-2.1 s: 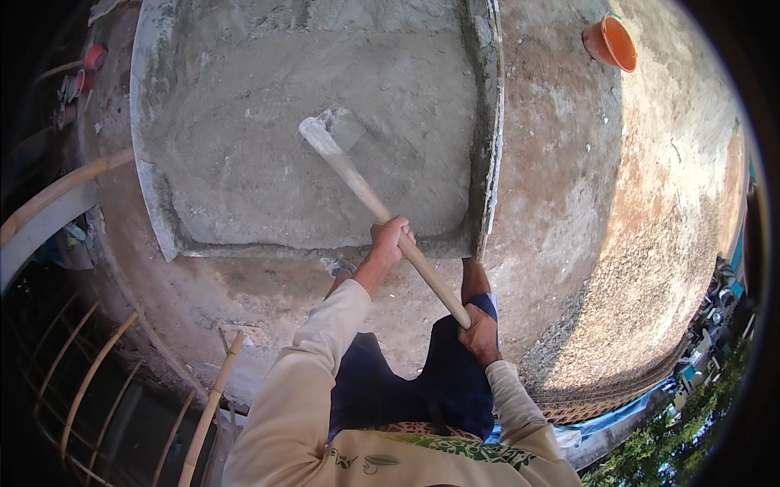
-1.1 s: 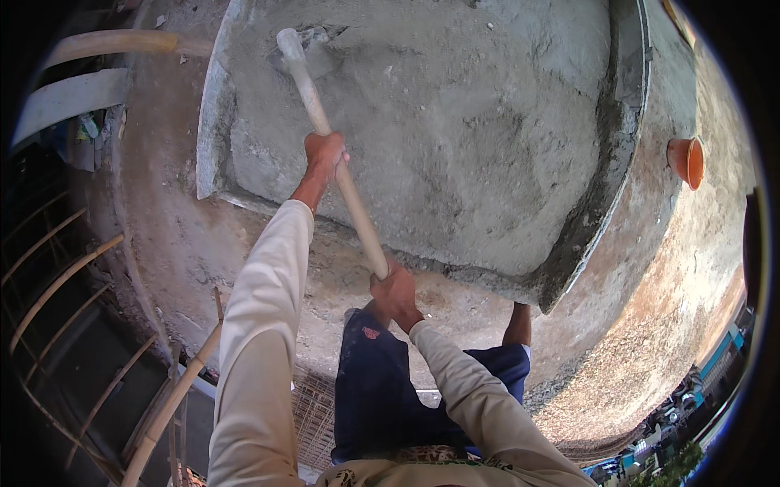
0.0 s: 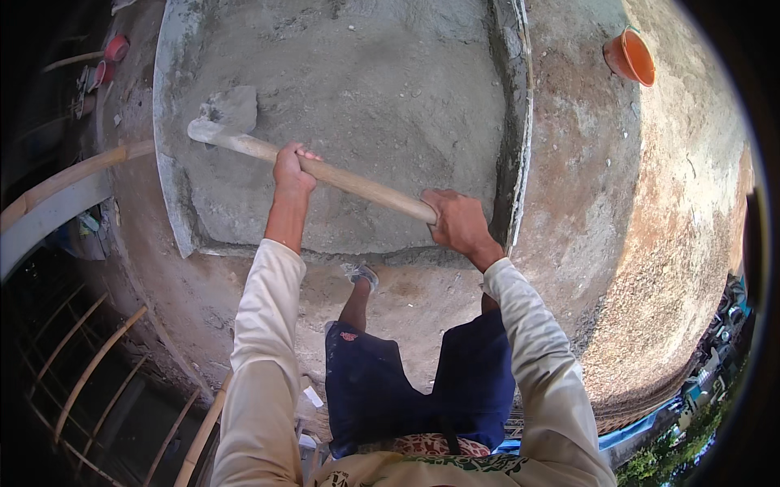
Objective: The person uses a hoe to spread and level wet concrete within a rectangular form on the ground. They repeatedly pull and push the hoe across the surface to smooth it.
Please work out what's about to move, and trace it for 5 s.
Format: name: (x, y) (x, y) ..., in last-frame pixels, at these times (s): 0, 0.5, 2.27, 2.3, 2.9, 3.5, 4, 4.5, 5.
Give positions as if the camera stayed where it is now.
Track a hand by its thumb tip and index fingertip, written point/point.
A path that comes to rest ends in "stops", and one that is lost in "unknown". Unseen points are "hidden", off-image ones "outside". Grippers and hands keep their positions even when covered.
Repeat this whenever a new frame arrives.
wooden-handled hoe: (299, 162) (441, 154) (452, 232) (451, 229) (436, 209) (303, 202) (270, 268) (202, 250) (178, 209)
left hand: (299, 141)/(295, 148) (439, 136)/(435, 142) (474, 243)/(470, 245) (471, 239)/(467, 240) (449, 204)/(443, 205) (319, 193)/(315, 195) (289, 250)/(287, 254) (236, 212)/(236, 214) (186, 185)/(184, 186)
right hand: (436, 218)/(429, 204) (581, 223)/(580, 214) (505, 354)/(510, 351) (502, 351)/(507, 349) (475, 331)/(480, 326) (365, 320)/(372, 312) (290, 374)/(306, 360) (161, 339)/(171, 299) (211, 326)/(212, 296)

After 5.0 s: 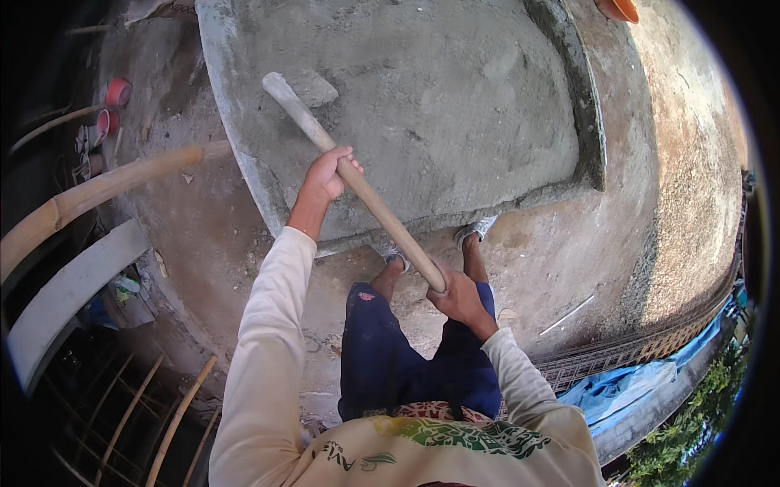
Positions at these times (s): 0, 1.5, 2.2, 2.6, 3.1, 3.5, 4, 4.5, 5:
wooden-handled hoe: (346, 169) (348, 169) (536, 120) (480, 185) (587, 149) (571, 186) (608, 171) (564, 126) (481, 145)
left hand: (340, 147)/(335, 151) (353, 158)/(352, 161) (489, 97)/(486, 104) (451, 167)/(450, 174) (548, 129)/(545, 136) (547, 166)/(546, 170) (580, 154)/(577, 160) (564, 117)/(561, 118) (515, 156)/(510, 159)
right hand: (422, 294)/(417, 257) (461, 270)/(456, 252) (642, 176)/(639, 169) (585, 258)/(584, 247) (670, 171)/(668, 163) (653, 244)/(654, 237) (676, 200)/(678, 195) (618, 235)/(619, 224) (539, 267)/(542, 263)

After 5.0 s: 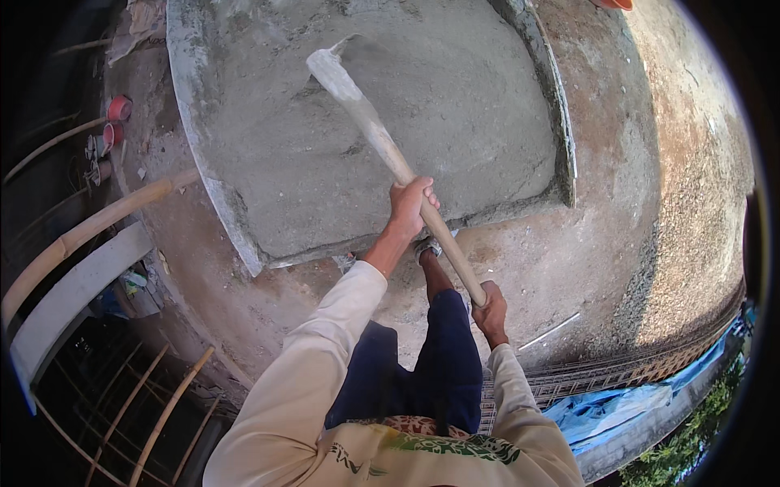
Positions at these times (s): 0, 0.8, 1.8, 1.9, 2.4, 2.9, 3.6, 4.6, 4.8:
wooden-handled hoe: (399, 168) (286, 218) (345, 195) (390, 188) (484, 170) (585, 139) (444, 201) (501, 201) (390, 254)
left hand: (428, 179)/(422, 183) (298, 217)/(296, 220) (352, 175)/(344, 183) (393, 165)/(384, 173) (484, 151)/(477, 156) (557, 103)/(553, 108) (453, 192)/(445, 194) (491, 182)/(491, 189) (390, 237)/(392, 242)
right hand: (474, 294)/(477, 290) (356, 317)/(353, 311) (449, 274)/(447, 265) (490, 271)/(488, 265) (568, 270)/(568, 264) (683, 226)/(680, 218) (517, 304)/(519, 295) (641, 246)/(641, 243) (520, 295)/(516, 290)

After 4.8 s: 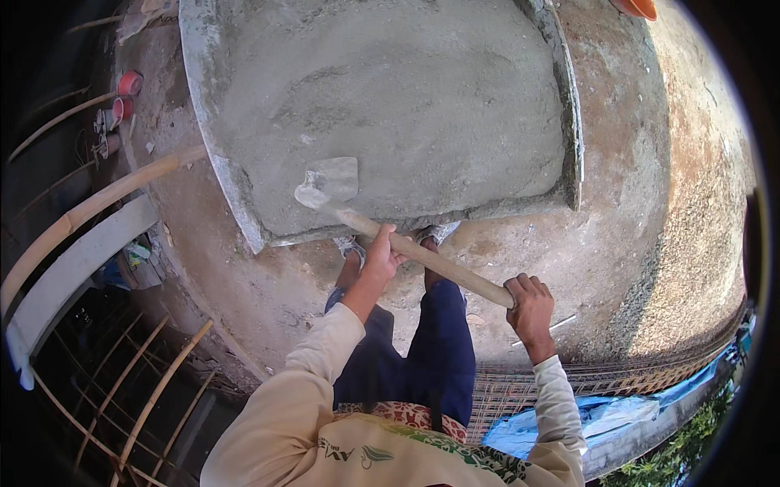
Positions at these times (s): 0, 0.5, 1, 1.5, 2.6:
wooden-handled hoe: (390, 240) (354, 224) (412, 140) (312, 209) (286, 210)
left hand: (392, 223)/(394, 228) (353, 205)/(358, 209) (414, 120)/(422, 122) (317, 189)/(325, 192) (296, 189)/(308, 191)
right hand: (515, 296)/(511, 290) (445, 256)/(440, 251) (448, 116)/(441, 107) (432, 248)/(417, 234) (368, 286)/(368, 264)

